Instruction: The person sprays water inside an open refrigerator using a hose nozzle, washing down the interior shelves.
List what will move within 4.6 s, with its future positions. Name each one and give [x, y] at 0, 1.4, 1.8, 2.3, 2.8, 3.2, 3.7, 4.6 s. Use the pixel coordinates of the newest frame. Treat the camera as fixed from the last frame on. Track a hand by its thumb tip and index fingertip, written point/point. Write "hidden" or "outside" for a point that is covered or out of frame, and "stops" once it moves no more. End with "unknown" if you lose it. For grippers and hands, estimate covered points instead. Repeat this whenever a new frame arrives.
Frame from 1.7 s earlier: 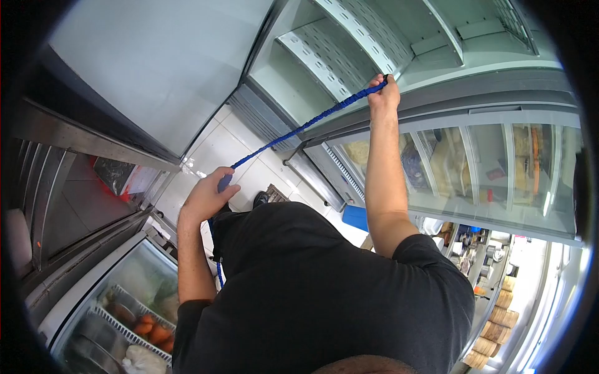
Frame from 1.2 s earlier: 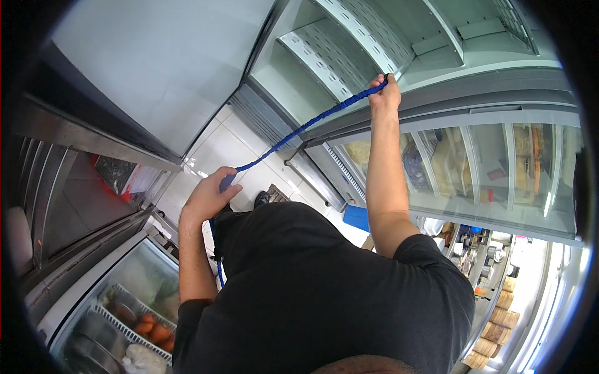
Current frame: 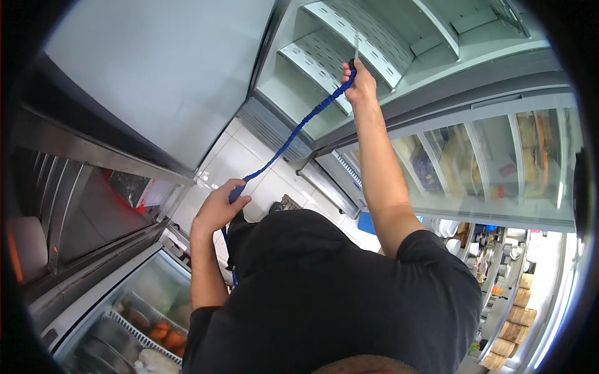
blue hose with black nozzle: [303, 122] [308, 127] [309, 120] [323, 131] [324, 138] [309, 130] [306, 127] [310, 133]
left hand: [249, 199]/[241, 184] [260, 201]/[253, 186] [257, 199]/[251, 185] [261, 194]/[254, 181] [262, 195]/[255, 180] [261, 198]/[254, 182] stops
right hand: [358, 60]/[353, 63] [356, 60]/[349, 63] [382, 75]/[376, 76] [389, 83]/[381, 82] [382, 84]/[373, 84] [365, 74]/[359, 77] [355, 65]/[349, 69] [361, 67]/[355, 70]

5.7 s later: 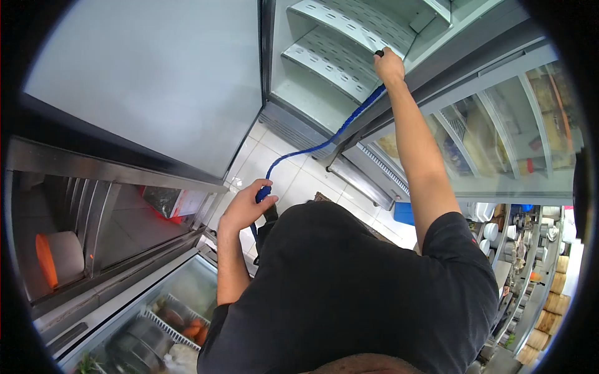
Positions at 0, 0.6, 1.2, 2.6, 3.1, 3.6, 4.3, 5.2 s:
blue hose with black nozzle: [331, 139] [337, 143] [369, 135] [302, 195] [306, 202] [319, 210] [314, 203] [326, 167]
left hand: [276, 198]/[269, 184] [274, 192]/[269, 179] [362, 158]/[360, 140] outside outside outside outside [300, 285]/[294, 285]
right hand: [375, 56]/[384, 55] [376, 51]/[375, 57] [381, 94]/[371, 96] [324, 89]/[313, 76] [362, 103]/[355, 104] [366, 112]/[357, 116] [363, 106]/[352, 110] [356, 77]/[346, 84]

